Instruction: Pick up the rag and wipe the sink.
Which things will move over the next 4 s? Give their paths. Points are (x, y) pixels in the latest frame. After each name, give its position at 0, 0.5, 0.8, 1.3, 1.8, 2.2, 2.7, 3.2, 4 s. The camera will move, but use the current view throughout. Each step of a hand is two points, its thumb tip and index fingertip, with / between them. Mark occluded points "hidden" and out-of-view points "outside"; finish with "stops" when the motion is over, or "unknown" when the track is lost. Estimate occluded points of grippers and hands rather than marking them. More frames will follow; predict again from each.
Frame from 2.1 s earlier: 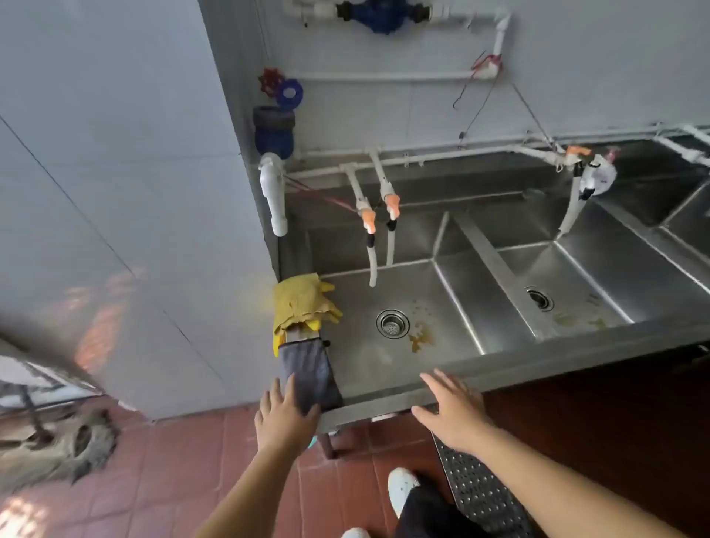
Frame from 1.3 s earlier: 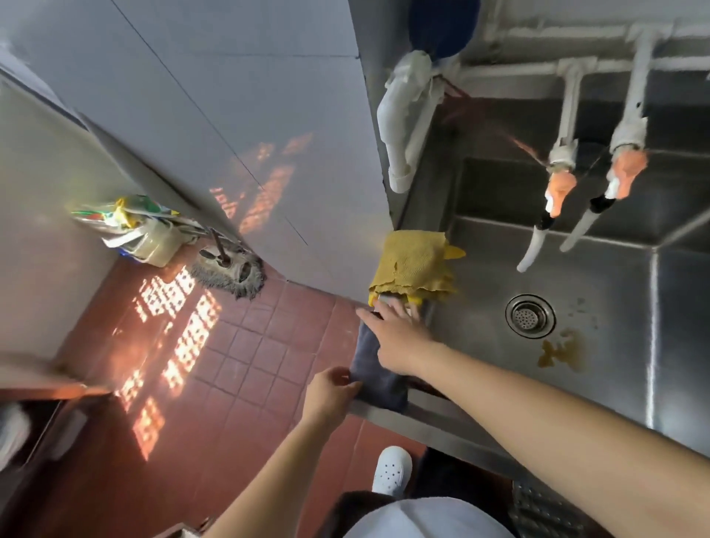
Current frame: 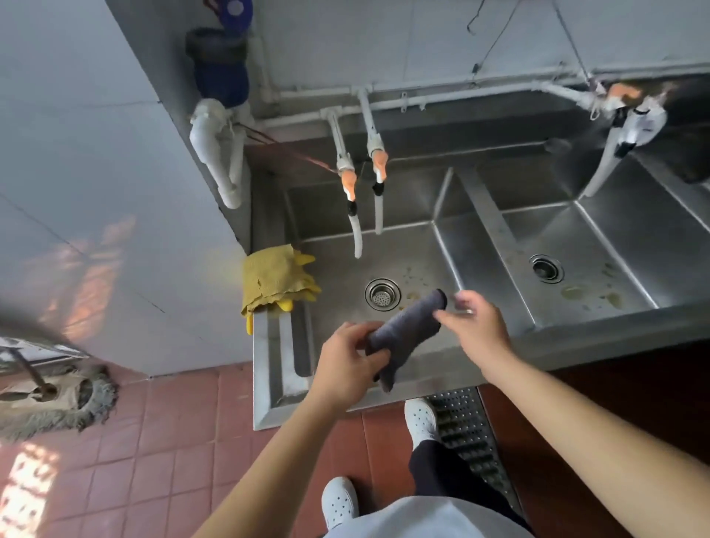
dark gray rag: (404, 335) (433, 292) (427, 283) (362, 246) (355, 253) (337, 245) (331, 294) (339, 355) (340, 251)
left hand: (384, 355)/(392, 331) (428, 317)/(437, 298) (397, 322)/(384, 303) (353, 316)/(337, 301) (373, 268)/(361, 254) (349, 250)/(337, 237) (349, 303)/(337, 292) (353, 373)/(349, 349) (366, 251)/(348, 242)
right hand: (433, 314)/(445, 305) (434, 288)/(422, 299) (427, 273)/(423, 278) (359, 256)/(356, 245) (406, 276)/(409, 257) (403, 277)/(407, 262) (404, 283)/(409, 268) (416, 307)/(420, 287) (427, 318)/(439, 300)

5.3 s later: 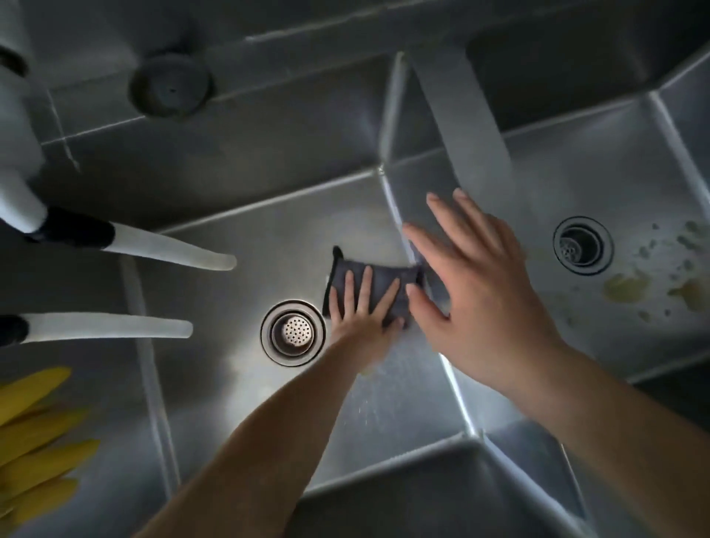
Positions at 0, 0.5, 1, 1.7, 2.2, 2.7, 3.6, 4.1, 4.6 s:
dark gray rag: (373, 292) (350, 297) (363, 223) (418, 383) (310, 388) (204, 448) outside (184, 529) (165, 533)
left hand: (396, 311)/(387, 273) (382, 320)/(366, 285) (403, 232)/(380, 204) (426, 459)/(451, 414) (317, 429)/(333, 390) (251, 447)/(224, 418) outside outside outside
right hand: (411, 284)/(408, 228) (469, 317)/(485, 242) (481, 304)/(498, 235) (426, 502)/(421, 437) outside/(428, 505) (422, 530)/(432, 503) outside/(316, 468) (241, 512)/(211, 492) (200, 531)/(177, 501)

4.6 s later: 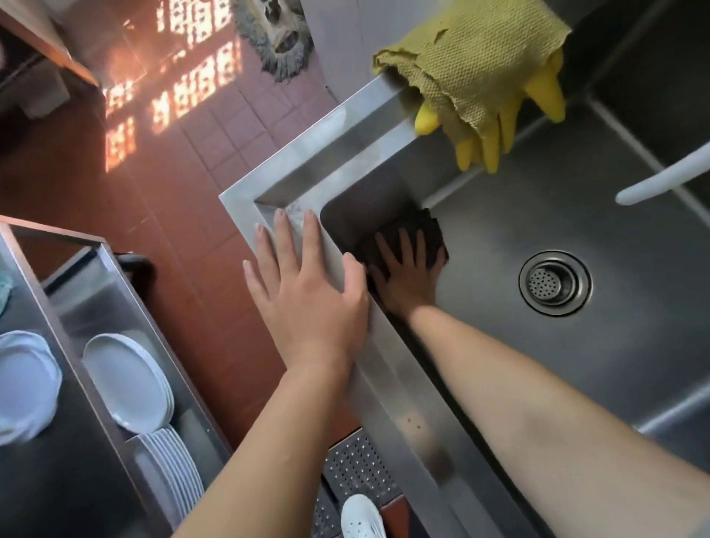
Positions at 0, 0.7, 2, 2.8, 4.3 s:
dark gray rag: (402, 246) (521, 415) (646, 319) (536, 409) outside
left hand: (344, 256)/(307, 212) (417, 322)/(389, 267) (407, 330)/(394, 300) (331, 365)/(313, 312) outside/(494, 504)
right hand: (374, 266)/(382, 238) (485, 413)/(490, 379) (561, 285)/(618, 288) (518, 368)/(513, 357) outside

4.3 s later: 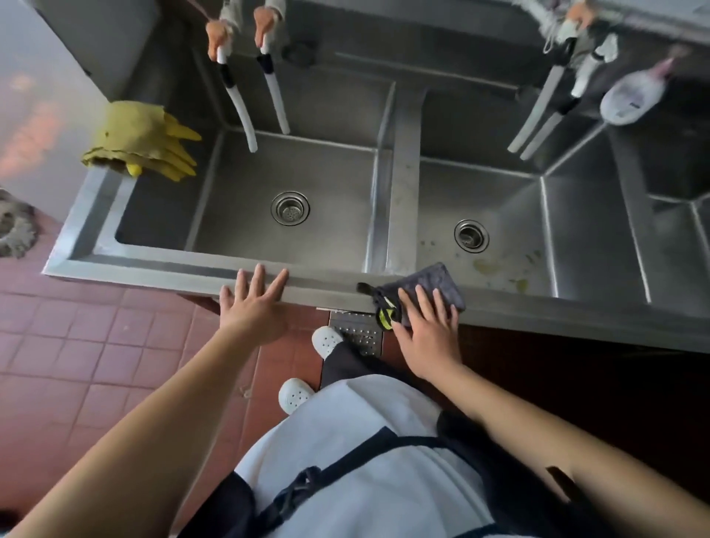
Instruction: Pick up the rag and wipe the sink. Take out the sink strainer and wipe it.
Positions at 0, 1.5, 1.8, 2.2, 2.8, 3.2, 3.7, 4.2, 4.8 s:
dark gray rag: (419, 294) (410, 131) (393, 184) (302, 114) (325, 193) (331, 189) (331, 189) (331, 189) (324, 212)
perforated metal sink strainer cup: (290, 210) (290, 210) (290, 210) (290, 210) (290, 210) (290, 210) (299, 199) (322, 209) (343, 211)
left hand: (286, 321)/(284, 266) (315, 270)/(305, 283) (276, 256)/(281, 261) (253, 236)/(252, 242) (281, 209)/(266, 194) (282, 209)/(272, 195) (294, 192)/(294, 186) (319, 197)/(322, 192) (315, 216)/(315, 209)
right hand: (393, 319)/(402, 288) (389, 175)/(398, 148) (394, 234)/(397, 220) (334, 161)/(328, 158) (310, 244)/(328, 224) (309, 245)/(327, 222) (324, 195)/(322, 201) (327, 198)/(322, 198) (334, 220)/(339, 198)

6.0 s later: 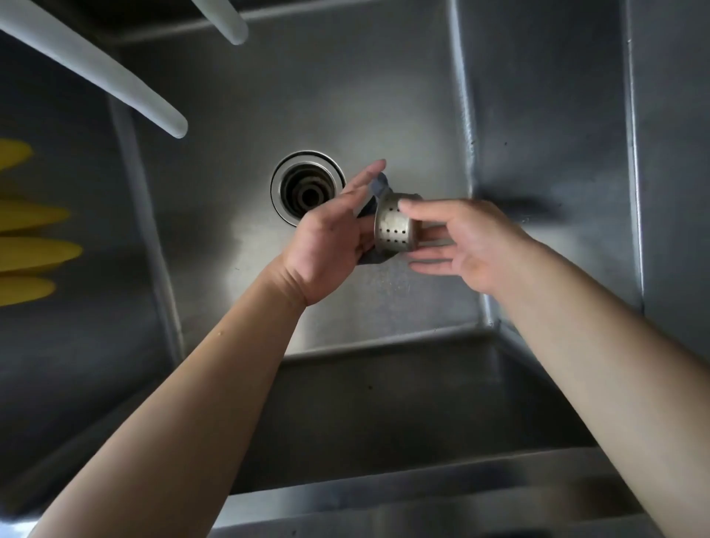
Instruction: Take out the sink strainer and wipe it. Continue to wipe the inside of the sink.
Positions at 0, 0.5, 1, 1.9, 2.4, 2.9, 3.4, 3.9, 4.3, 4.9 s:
dark gray rag: (375, 216) (356, 185) (356, 182) (335, 206) (372, 289) (350, 285) (350, 285) (344, 284) (350, 289) hidden
perforated metal sink strainer cup: (395, 224) (383, 218) (373, 222) (442, 220) (389, 195) (292, 210) (311, 193) stops
left hand: (370, 192)/(389, 167) (356, 190)/(377, 196) (353, 193)/(372, 195) (316, 206)/(338, 205) (325, 265)/(337, 263) (286, 218)/(288, 199) (283, 193)/(296, 176) (306, 253)/(291, 243) (315, 268)/(329, 246) unknown
right hand: (394, 209)/(401, 215) (383, 240)/(389, 186) (367, 241)/(379, 194) (449, 211)/(445, 217) (384, 202)/(397, 168) (327, 221)/(318, 189) (325, 154)/(318, 180) (358, 260)/(374, 227) (376, 271)/(390, 240) (598, 357)/(459, 360)

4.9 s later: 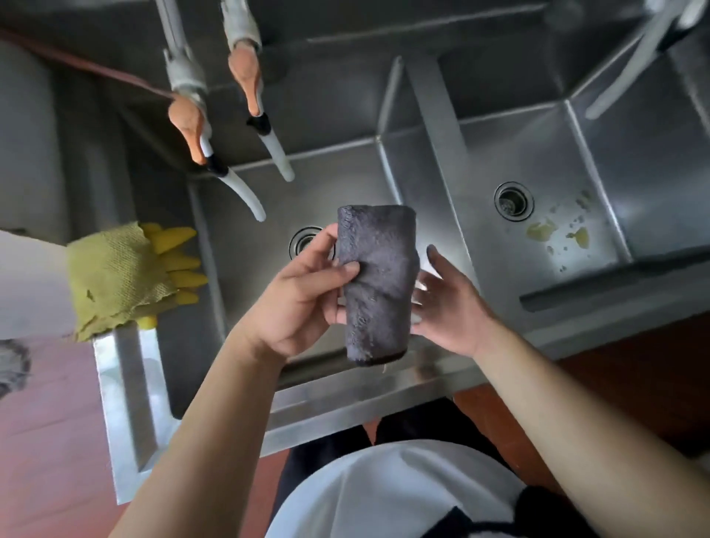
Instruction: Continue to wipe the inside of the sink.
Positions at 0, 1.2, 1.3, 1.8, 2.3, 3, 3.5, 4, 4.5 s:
dark gray rag: (377, 282) (401, 286) (388, 274) (422, 241) (458, 240) (611, 266) (601, 230) (479, 214) (472, 183)
left hand: (356, 274)/(366, 237) (392, 296)/(381, 256) (383, 283)/(367, 248) (412, 252)/(412, 228) (453, 252)/(455, 220) (584, 259)/(589, 221) (518, 247)/(484, 216) (503, 251)/(481, 217) (500, 256)/(481, 217)
right hand: (416, 250)/(393, 272) (433, 215)/(413, 229) (463, 190)/(458, 178) (446, 199)/(463, 171) (452, 195)/(458, 173) (608, 240)/(568, 241) (582, 221)/(578, 213) (470, 239)/(450, 218) (461, 213)/(449, 192)

